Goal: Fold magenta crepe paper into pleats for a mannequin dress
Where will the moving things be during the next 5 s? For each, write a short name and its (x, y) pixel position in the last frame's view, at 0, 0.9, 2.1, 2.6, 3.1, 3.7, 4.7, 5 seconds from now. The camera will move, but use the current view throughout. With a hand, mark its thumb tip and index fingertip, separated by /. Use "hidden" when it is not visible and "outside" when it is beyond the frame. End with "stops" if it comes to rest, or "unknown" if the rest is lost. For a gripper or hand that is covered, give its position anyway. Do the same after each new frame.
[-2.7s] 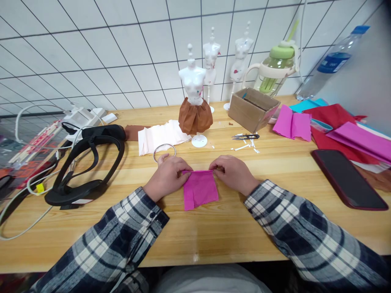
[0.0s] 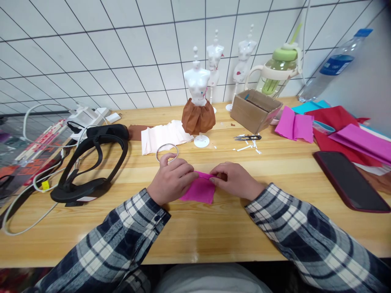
small magenta crepe paper piece: (199, 187) (209, 146) (203, 166) (203, 167) (204, 164) stops
left hand: (192, 176)/(198, 178) (194, 166)/(191, 144) (199, 179)/(198, 180) (197, 177)/(197, 178) (197, 171)/(195, 172) (201, 174)/(202, 175) (201, 169)/(200, 168) (202, 169)/(201, 169)
right hand: (210, 178)/(209, 178) (225, 157)/(222, 157) (215, 178)/(212, 176) (217, 174)/(213, 176) (215, 172)/(215, 172) (216, 172)/(216, 163) (217, 170)/(212, 161) (215, 167)/(212, 162)

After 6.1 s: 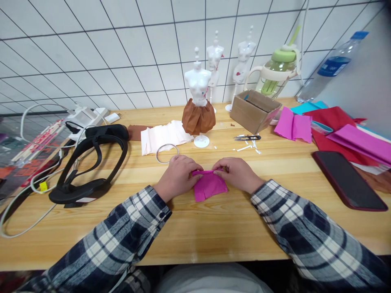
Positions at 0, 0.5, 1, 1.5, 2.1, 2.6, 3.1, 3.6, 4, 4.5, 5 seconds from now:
small magenta crepe paper piece: (210, 186) (209, 184) (209, 184) (210, 185) (208, 185) (208, 183) (207, 176) (205, 172) (205, 172) (204, 165) (204, 165)
thin white tape roll: (167, 153) (167, 153) (167, 153) (167, 153) (167, 153) (167, 153) (167, 153) (167, 153) (189, 152) (203, 166) (198, 169)
left hand: (201, 175)/(201, 173) (199, 175)/(200, 175) (198, 175)/(202, 174) (197, 180)/(203, 179) (195, 181)/(203, 180) (193, 174)/(203, 173) (181, 162)/(185, 157) (167, 161)/(169, 161) (189, 166)/(191, 164) (206, 183)/(213, 178) (207, 182)/(213, 177)
right hand: (215, 172)/(213, 172) (219, 172)/(213, 170) (220, 171)/(216, 171) (225, 175)/(217, 176) (231, 175)/(218, 177) (230, 166)/(217, 159) (230, 169)/(219, 170) (220, 175)/(211, 173) (216, 170)/(212, 164) (210, 176)/(210, 172) (209, 178)/(207, 164)

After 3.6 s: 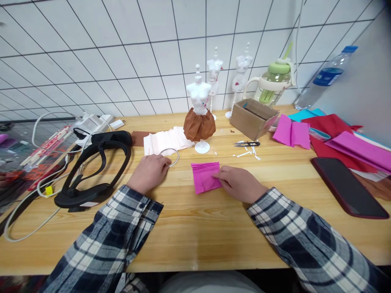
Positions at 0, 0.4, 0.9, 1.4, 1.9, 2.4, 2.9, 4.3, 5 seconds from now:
thin white tape roll: (169, 158) (190, 158) (204, 171) (199, 174) (199, 175) (200, 176) (168, 156) stops
small strip of double-sided tape: hidden hidden hidden hidden hidden hidden (219, 170) (206, 176) (207, 180)
left hand: (169, 166)/(171, 166) (190, 171)/(192, 169) (207, 189)/(214, 183) (207, 188)/(213, 182) (207, 189)/(212, 181) (202, 184)/(207, 185) (175, 161)/(174, 159) (206, 184)/(212, 184) (207, 187)/(213, 188)
right hand: (221, 180)/(212, 179) (217, 176)/(213, 169) (210, 181)/(211, 178) (210, 183)/(208, 170) (212, 180)/(212, 169) (213, 183)/(209, 183) (220, 171)/(219, 172) (213, 181)/(207, 178) (212, 184)/(209, 182)

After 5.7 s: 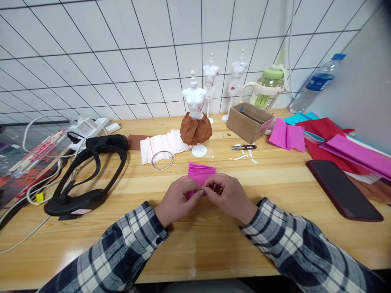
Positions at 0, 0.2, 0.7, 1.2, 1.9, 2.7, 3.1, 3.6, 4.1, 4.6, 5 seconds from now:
small strip of double-sided tape: (203, 190) (202, 189) (198, 184) (202, 187) (206, 182) (200, 189) (200, 187) (200, 189) (204, 190) stops
left hand: (204, 191)/(203, 196) (203, 189)/(200, 196) (197, 189)/(200, 198) (201, 191)/(204, 196) (205, 191)/(208, 189) (199, 188)/(202, 192) (198, 189)/(203, 192) (197, 191)/(200, 195) (200, 192)/(203, 195) stops
right hand: (207, 189)/(206, 192) (206, 190)/(203, 192) (206, 192)/(198, 189) (207, 190)/(205, 190) (210, 182)/(210, 184) (205, 190)/(200, 189) (205, 189)/(201, 187) (206, 189)/(202, 190) (238, 160)/(235, 158) (228, 165)/(221, 163) (204, 190)/(201, 188)

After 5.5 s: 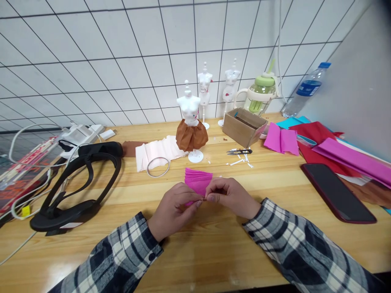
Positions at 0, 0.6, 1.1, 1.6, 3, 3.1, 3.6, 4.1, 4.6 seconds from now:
small magenta crepe paper piece: (198, 183) (200, 186) (193, 212) (191, 213) (191, 215) (190, 214) (187, 213) (187, 212) (192, 213)
small strip of double-sided tape: (204, 199) (211, 178) hidden hidden hidden hidden hidden hidden hidden
left hand: (199, 202)/(205, 199) (196, 194)/(201, 183) (199, 197)/(200, 193) (198, 197)/(198, 197) (199, 194)/(201, 196) (198, 194)/(200, 195) (195, 189)/(195, 192) (194, 189)/(195, 191) (198, 194)/(200, 195)
right hand: (205, 195)/(206, 198) (212, 179)/(212, 153) (207, 194)/(203, 162) (206, 198)/(201, 165) (204, 197)/(200, 196) (204, 197)/(199, 197) (209, 198)/(194, 195) (210, 196)/(195, 191) (204, 194)/(202, 191)

